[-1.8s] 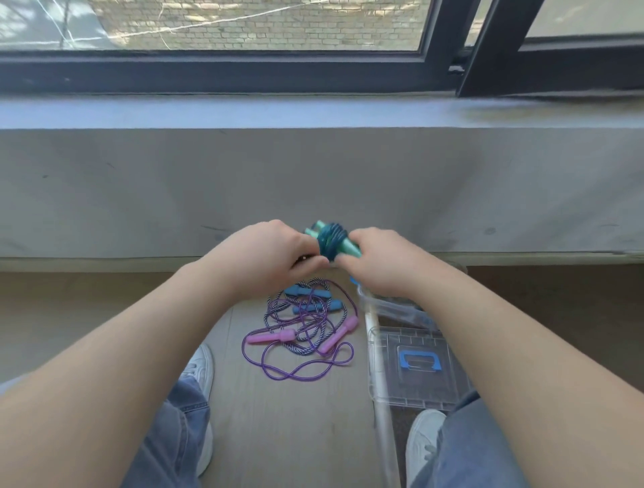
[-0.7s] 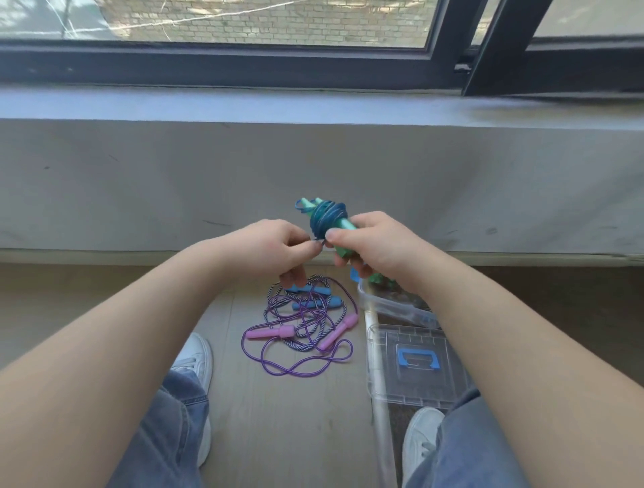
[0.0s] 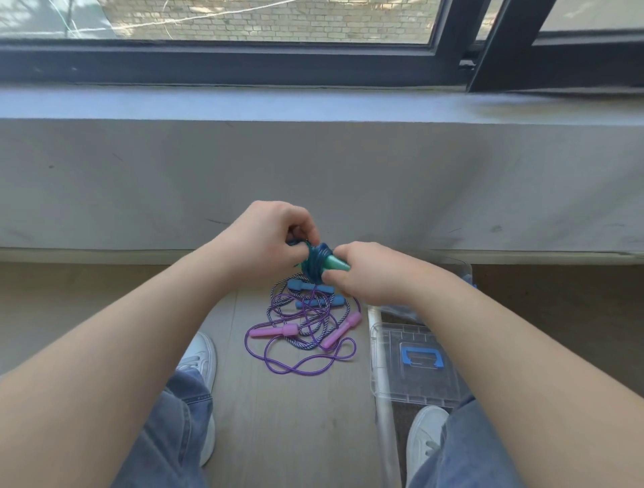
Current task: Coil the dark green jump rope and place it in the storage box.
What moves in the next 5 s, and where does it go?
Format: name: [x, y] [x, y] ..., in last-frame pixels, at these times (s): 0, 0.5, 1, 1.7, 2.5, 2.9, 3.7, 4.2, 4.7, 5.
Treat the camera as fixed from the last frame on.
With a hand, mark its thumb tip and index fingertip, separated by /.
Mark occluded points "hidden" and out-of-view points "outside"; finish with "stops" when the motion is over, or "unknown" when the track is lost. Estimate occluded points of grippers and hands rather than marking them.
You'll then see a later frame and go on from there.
dark green jump rope: [318, 263] [312, 285] [319, 273] [339, 232] [329, 216] [322, 214] [324, 219] [324, 222] [328, 219] [335, 226]
left hand: [297, 246]/[315, 246] [320, 261]/[323, 271] [324, 242]/[324, 246] [323, 234]/[329, 234] [313, 203]/[313, 197] [302, 197]/[302, 192] [305, 203]/[309, 196] [307, 210]/[313, 204] [310, 200]/[306, 179] [314, 213]/[313, 204]
right hand: [325, 271]/[336, 278] [328, 292]/[330, 292] [324, 267]/[308, 249] [338, 243]/[333, 216] [330, 232]/[331, 199] [325, 228]/[323, 193] [336, 233]/[325, 198] [335, 234]/[326, 200] [338, 232]/[325, 199] [343, 239]/[328, 208]

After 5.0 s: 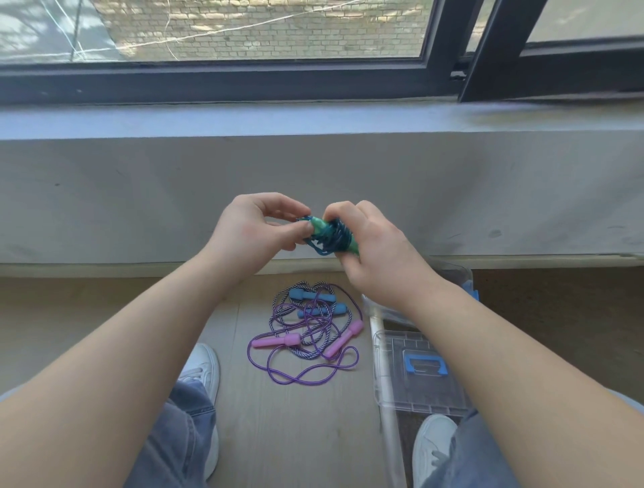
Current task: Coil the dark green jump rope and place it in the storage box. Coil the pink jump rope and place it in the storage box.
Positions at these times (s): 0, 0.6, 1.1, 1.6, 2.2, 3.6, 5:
dark green jump rope: [331, 236] [337, 232] [329, 251] [319, 261] [343, 270] [403, 279] [400, 309]
left hand: [310, 224]/[309, 216] [313, 201]/[311, 227] [313, 233]/[308, 246] [299, 208]/[298, 228] [332, 228]/[331, 242] [366, 250]/[370, 254] [315, 325]/[303, 315]
right hand: [340, 249]/[323, 219] [320, 235]/[326, 222] [305, 260]/[314, 244] [294, 282]/[319, 262] [334, 284]/[347, 275] [388, 281]/[404, 275] [330, 339]/[331, 326]

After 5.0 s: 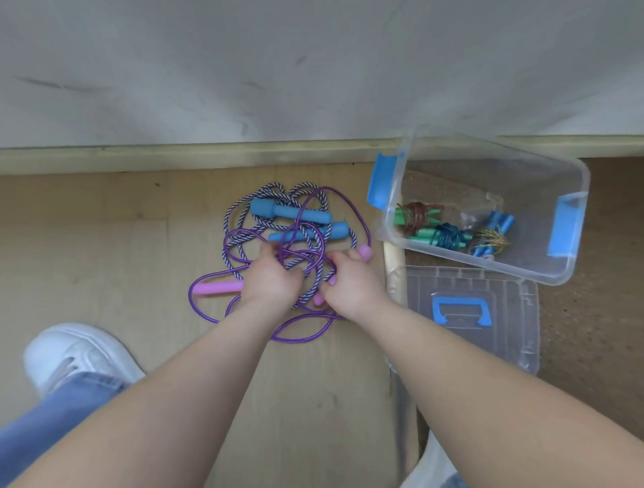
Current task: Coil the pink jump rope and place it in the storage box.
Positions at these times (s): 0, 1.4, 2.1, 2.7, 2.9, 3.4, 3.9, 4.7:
pink jump rope with purple cord: [297, 287] outside hidden hidden hidden hidden hidden hidden
left hand: [299, 265]/[279, 245] [283, 258]/[312, 307] unknown
right hand: [324, 287]/[324, 260] [324, 345]/[327, 376] unknown

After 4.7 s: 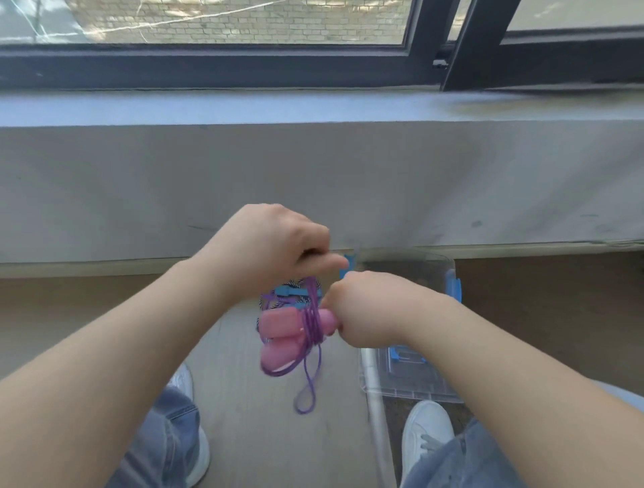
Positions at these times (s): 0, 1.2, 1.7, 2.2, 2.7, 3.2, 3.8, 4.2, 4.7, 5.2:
pink jump rope with purple cord: [304, 326] [317, 239] [314, 315] [369, 201] [314, 325] [353, 215] [306, 324] [317, 265] [345, 231] [316, 241]
left hand: [342, 257]/[297, 257] [311, 238]/[306, 260] [345, 279]/[288, 270] [329, 252]/[310, 278] [339, 282]/[281, 274] [333, 251]/[322, 279] [337, 271]/[297, 263] [306, 252]/[291, 269] [322, 242]/[325, 255] [314, 206]/[310, 233]
right hand: [342, 315]/[342, 324] [316, 274]/[345, 281] [348, 306]/[357, 309] [366, 236]/[367, 244] [341, 311]/[351, 315] [354, 247]/[356, 258] [341, 315]/[345, 316] [331, 279]/[346, 286] [377, 257]/[372, 251] [327, 261]/[339, 208]

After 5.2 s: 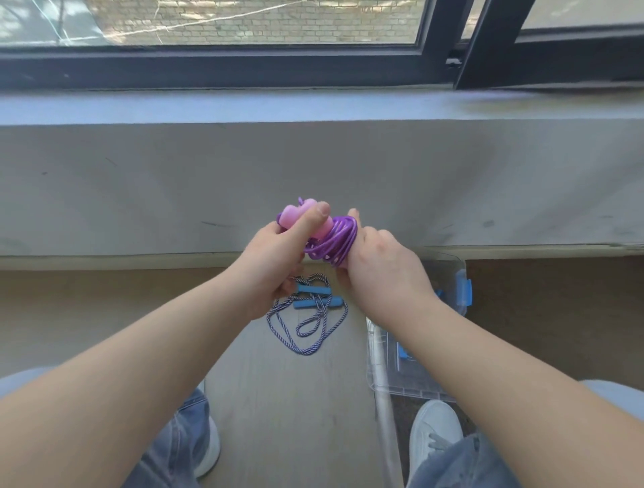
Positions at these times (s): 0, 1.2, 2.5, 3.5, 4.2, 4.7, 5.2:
pink jump rope with purple cord: [328, 235] [367, 237] [365, 243] [364, 241] [375, 250] [363, 254] [354, 230]
left hand: [327, 201]/[322, 228] [324, 204]/[339, 202] [325, 190]/[317, 184] [316, 191]/[325, 175] [331, 201]/[345, 186] [337, 213]/[347, 193] [346, 212]/[333, 221]
right hand: [338, 256]/[350, 204] [368, 220]/[371, 195] [353, 208]/[351, 207] [353, 208]/[353, 203] [361, 203]/[339, 214] [347, 203]/[339, 229] [332, 233]/[346, 210]

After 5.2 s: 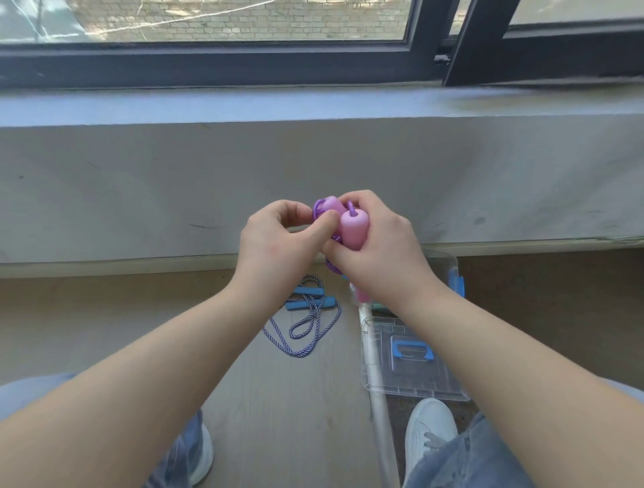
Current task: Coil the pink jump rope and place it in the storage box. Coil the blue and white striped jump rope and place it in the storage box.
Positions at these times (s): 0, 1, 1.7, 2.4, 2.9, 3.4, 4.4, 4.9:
pink jump rope with purple cord: [344, 231] [337, 248] [389, 281] [371, 270] [386, 270] [386, 270] [386, 270] hidden
blue and white striped jump rope: [308, 309] [308, 309] [308, 309] [308, 309] [308, 309] [302, 308] [318, 245] [323, 239]
left hand: [335, 215]/[321, 224] [329, 238]/[300, 268] [360, 261]/[359, 258] [358, 272]/[351, 257] [310, 293]/[312, 284] [294, 304]/[297, 289] [315, 250]/[325, 236] [323, 219]/[328, 201]
right hand: [321, 237]/[335, 212] [339, 260]/[340, 236] [395, 257]/[399, 260] [387, 257]/[384, 255] [323, 285]/[318, 291] [328, 313]/[324, 301] [317, 241]/[312, 248] [327, 231]/[311, 237]

